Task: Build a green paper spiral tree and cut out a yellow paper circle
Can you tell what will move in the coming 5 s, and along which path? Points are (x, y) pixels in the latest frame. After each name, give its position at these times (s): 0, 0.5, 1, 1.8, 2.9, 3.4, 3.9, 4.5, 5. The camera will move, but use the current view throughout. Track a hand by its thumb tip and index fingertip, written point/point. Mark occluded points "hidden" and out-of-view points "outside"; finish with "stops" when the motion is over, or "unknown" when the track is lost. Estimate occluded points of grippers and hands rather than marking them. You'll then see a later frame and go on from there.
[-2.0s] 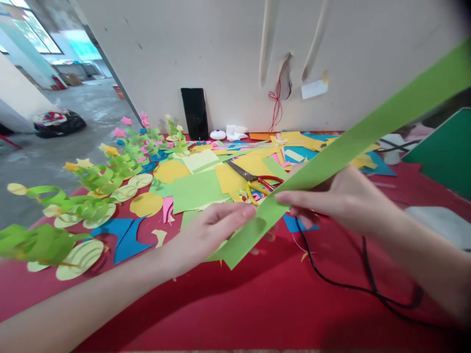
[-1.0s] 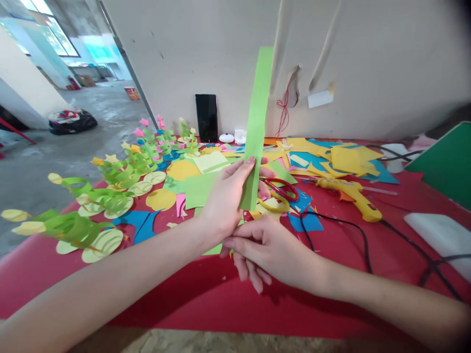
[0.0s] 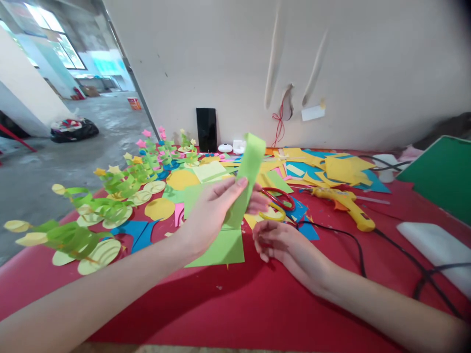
long green paper strip: (248, 176) (305, 202) (285, 235) (269, 235) (222, 294) (224, 278) (227, 286) (229, 275) (231, 291)
left hand: (252, 183)/(262, 190) (265, 244)/(271, 276) (288, 241)/(295, 273) (277, 232)/(290, 257) (271, 241)/(273, 264) (272, 233)/(278, 252) (271, 236)/(276, 258) (274, 232)/(275, 260) (271, 244)/(276, 275)
right hand: (262, 231)/(259, 227) (288, 190)/(283, 189) (267, 225)/(259, 221) (274, 218)/(268, 218) (272, 232)/(268, 235) (282, 222)/(276, 225) (282, 225)/(279, 232) (317, 177)/(317, 181) (277, 235)/(273, 240)

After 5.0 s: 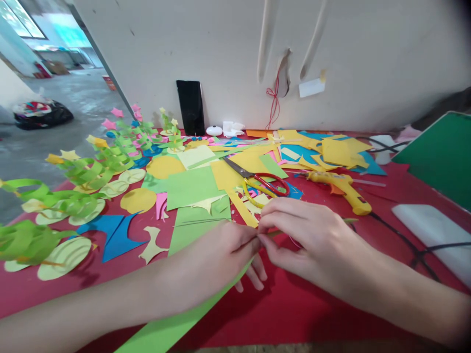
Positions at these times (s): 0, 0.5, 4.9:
long green paper strip: (215, 296) (212, 277) (274, 232)
left hand: (262, 238)/(267, 272) (264, 223)/(260, 249) (268, 241)/(275, 228)
right hand: (269, 229)/(264, 233) (308, 163)/(309, 168) (284, 241)/(287, 260)

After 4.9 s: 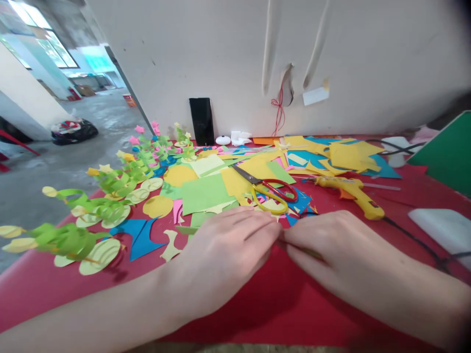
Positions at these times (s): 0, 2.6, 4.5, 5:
long green paper strip: (282, 235) (267, 239) hidden hidden
left hand: (276, 242)/(283, 231) (257, 249)/(258, 239) unknown
right hand: (292, 244)/(296, 262) (279, 234)/(269, 237) (350, 134)/(342, 134) unknown

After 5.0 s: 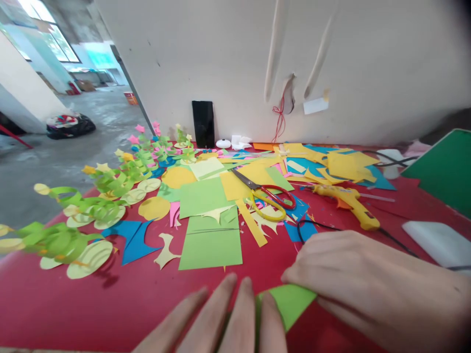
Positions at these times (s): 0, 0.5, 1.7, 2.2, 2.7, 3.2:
long green paper strip: hidden hidden (272, 246) (299, 250) (304, 204) (294, 252)

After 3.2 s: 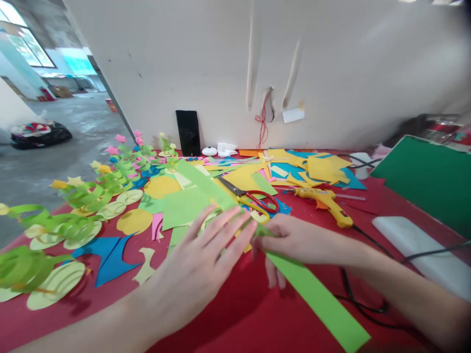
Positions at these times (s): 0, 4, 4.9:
long green paper strip: (276, 255) (216, 278) (216, 278)
yellow paper with large drawn circle: (329, 170) hidden (207, 233)
left hand: (229, 248)/(251, 223) (208, 243)/(237, 239) (198, 216)/(203, 218)

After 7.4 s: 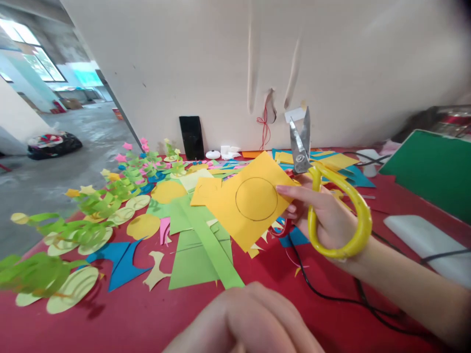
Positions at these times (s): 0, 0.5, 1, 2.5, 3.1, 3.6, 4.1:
yellow paper with large drawn circle: (252, 200) (253, 206) (254, 211) (204, 188) (201, 189) (199, 188) (191, 184)
scissors with yellow and red handles: (309, 171) (310, 170) (319, 165) (266, 215) (265, 223) (263, 227) (263, 228)
right hand: (277, 186)/(294, 190) (276, 188)/(292, 191) (283, 188)/(297, 193) (258, 249)/(243, 227) (254, 237)/(250, 251) (250, 247)/(244, 251) (253, 244)/(241, 248)

